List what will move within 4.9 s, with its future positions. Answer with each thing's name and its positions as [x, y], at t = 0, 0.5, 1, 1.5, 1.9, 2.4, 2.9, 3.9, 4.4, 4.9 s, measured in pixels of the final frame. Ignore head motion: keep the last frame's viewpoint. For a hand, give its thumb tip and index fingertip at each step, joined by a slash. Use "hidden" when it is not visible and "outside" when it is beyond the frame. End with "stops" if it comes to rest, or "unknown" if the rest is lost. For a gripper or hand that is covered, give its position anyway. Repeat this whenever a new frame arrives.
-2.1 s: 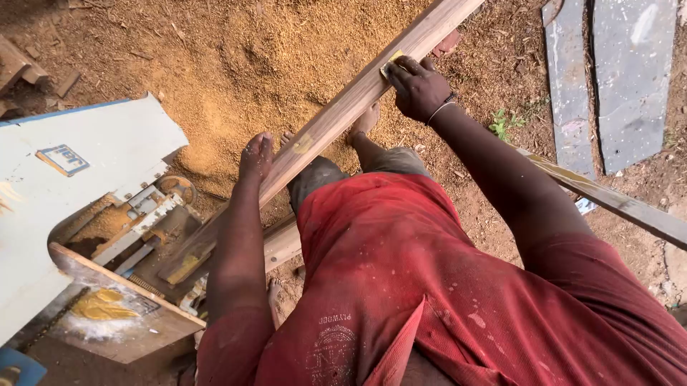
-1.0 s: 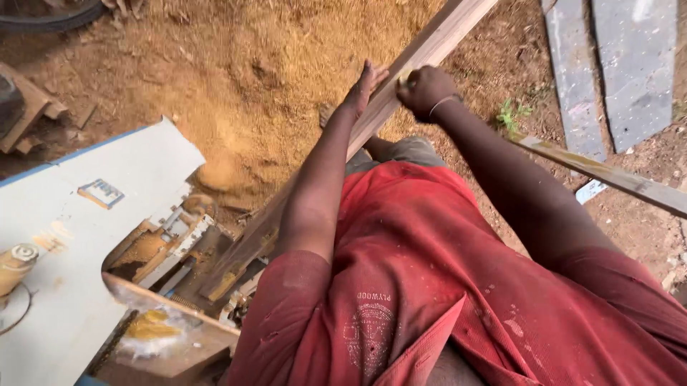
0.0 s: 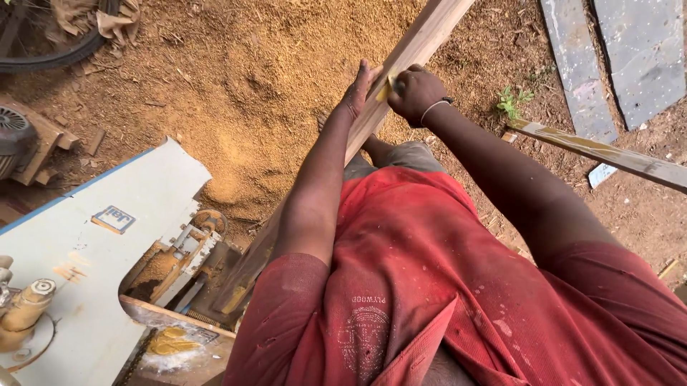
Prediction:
flat orange putty scraper: [394, 88] [414, 80] [441, 49] [428, 44] [437, 54] [436, 33] [436, 34] [519, 18] outside outside
left hand: [361, 57]/[381, 63] [369, 41]/[392, 51] [409, 3]/[417, 20] [402, 4]/[414, 21] [397, 8]/[405, 18] outside/[411, 13] outside/[407, 11] [395, 60]/[380, 83] [429, 15]/[404, 25] outside
right hand: [391, 90]/[399, 87] [420, 89]/[412, 75] [444, 68]/[442, 51] [421, 51]/[435, 56] [444, 71]/[434, 52] [445, 56]/[430, 36] [437, 58]/[432, 46] outside outside outside

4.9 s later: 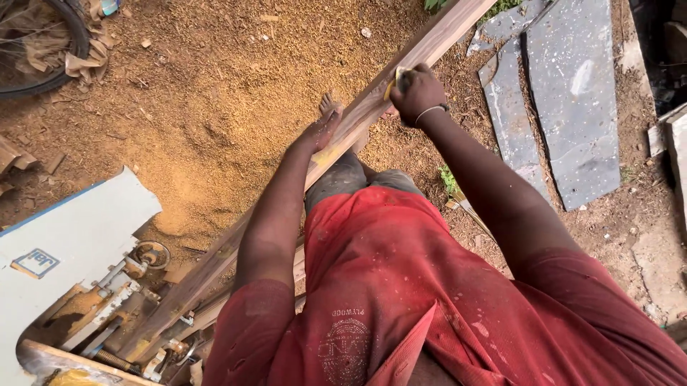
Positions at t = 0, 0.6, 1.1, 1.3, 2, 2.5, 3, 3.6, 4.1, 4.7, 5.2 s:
flat orange putty scraper: [401, 79] [389, 98] [391, 88] [391, 87] [373, 109] [375, 102] [384, 102] [390, 120] [404, 117] [442, 110] [377, 96]
left hand: [339, 111]/[333, 104] [347, 82]/[350, 83] [352, 84]/[356, 85] [357, 83]/[357, 83] [363, 81]/[374, 77] [366, 81]/[376, 79] [368, 83]/[377, 78] [366, 92]/[387, 70] [346, 109]/[345, 111] [377, 99]/[386, 48] [334, 108]/[330, 85]
right hand: [394, 84]/[406, 72] [387, 122]/[383, 103] [395, 108]/[385, 87] [394, 113]/[382, 87] [372, 116]/[378, 109] [381, 120]/[372, 97] [381, 120]/[385, 111] [388, 125]/[392, 119] [413, 120]/[406, 119] [450, 86]/[415, 82] [386, 115]/[373, 95]

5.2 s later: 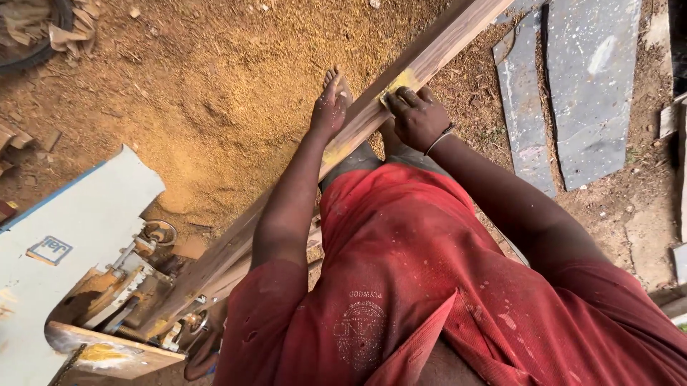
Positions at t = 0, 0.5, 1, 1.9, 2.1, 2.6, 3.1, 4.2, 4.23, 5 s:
flat orange putty scraper: [391, 101] [392, 102] [380, 106] [456, 111] [479, 93] [472, 46] [474, 15] [464, 48] [458, 57] [492, 2]
left hand: [343, 100]/[339, 75] [349, 96]/[346, 78] [362, 101]/[378, 75] [401, 72]/[394, 63] [388, 65]/[367, 75] [395, 51]/[387, 57] [414, 36]/[407, 39] [434, 33]/[419, 36] [433, 34]/[418, 36] [429, 35]/[413, 40]
right hand: [399, 120]/[387, 100] [396, 117]/[389, 106] [377, 118]/[382, 110] [459, 117]/[454, 105] [490, 82]/[484, 63] [475, 65]/[475, 38] [466, 27]/[471, 21] [459, 57]/[466, 56] [460, 58]/[465, 56] [484, 14]/[490, 11]

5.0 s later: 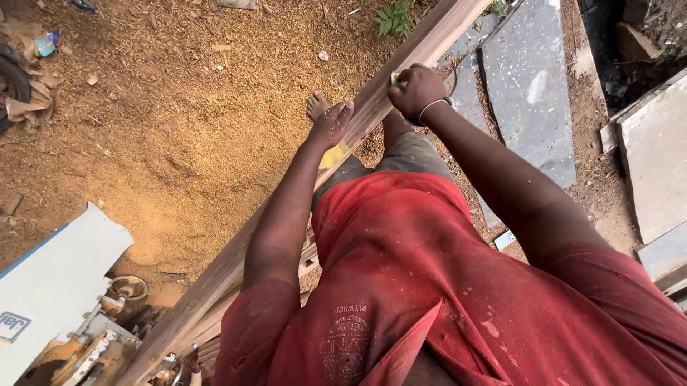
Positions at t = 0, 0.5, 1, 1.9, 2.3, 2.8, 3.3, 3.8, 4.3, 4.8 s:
flat orange putty scraper: [398, 79] [422, 72] [419, 62] [488, 72] outside outside outside outside outside outside
left hand: [351, 104]/[343, 104] [356, 102]/[348, 101] [357, 98]/[348, 97] [392, 63]/[377, 62] [446, 22]/[417, 14] [462, 4]/[439, 3] outside outside outside outside
right hand: [391, 91]/[399, 85] [421, 94]/[414, 71] [417, 67]/[422, 63] [489, 81]/[488, 63] outside outside outside outside outside outside

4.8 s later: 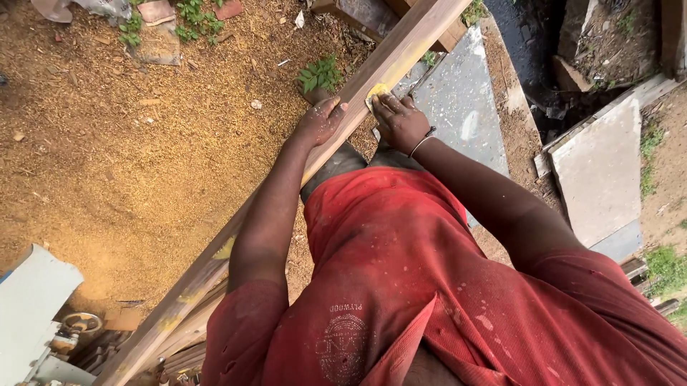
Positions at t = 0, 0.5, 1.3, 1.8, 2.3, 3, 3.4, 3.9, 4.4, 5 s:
flat orange putty scraper: [379, 101] [373, 88] [440, 31] [448, 18] [434, 50] outside outside outside [528, 80] [470, 3]
left hand: [346, 106]/[337, 97] [343, 106]/[335, 96] [330, 118]/[333, 104] [328, 120]/[330, 108] [335, 109]/[333, 103] [343, 92]/[337, 91] [341, 86]/[341, 89] [352, 83]/[344, 83] outside [372, 44]/[373, 38]
right hand: [380, 121]/[373, 100] [368, 100]/[376, 88] [446, 54]/[436, 30] [447, 30]/[454, 12] [432, 56]/[430, 43] [477, 17]/[464, 1] [490, 11]/[460, 4] outside [529, 97]/[520, 82] [478, 29]/outside

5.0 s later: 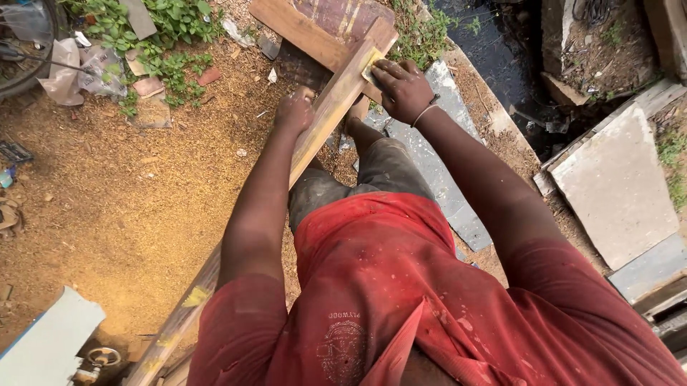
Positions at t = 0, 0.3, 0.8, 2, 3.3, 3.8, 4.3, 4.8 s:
flat orange putty scraper: [374, 71] [370, 75] [380, 62] [460, 140] [336, 169] [197, 321] outside outside
left hand: [308, 105]/[310, 99] [290, 135]/[294, 133] [283, 133]/[292, 132] [370, 47]/[364, 33] [255, 243]/[250, 237] [229, 307]/[239, 295] [207, 378]/[202, 371] outside
right hand: [386, 91]/[374, 67] [379, 87]/[368, 69] [386, 76]/[371, 63] [465, 155]/[455, 140] [322, 162]/[308, 157] [183, 320]/[182, 326] [179, 376]/[180, 377] [175, 375]/[176, 374]

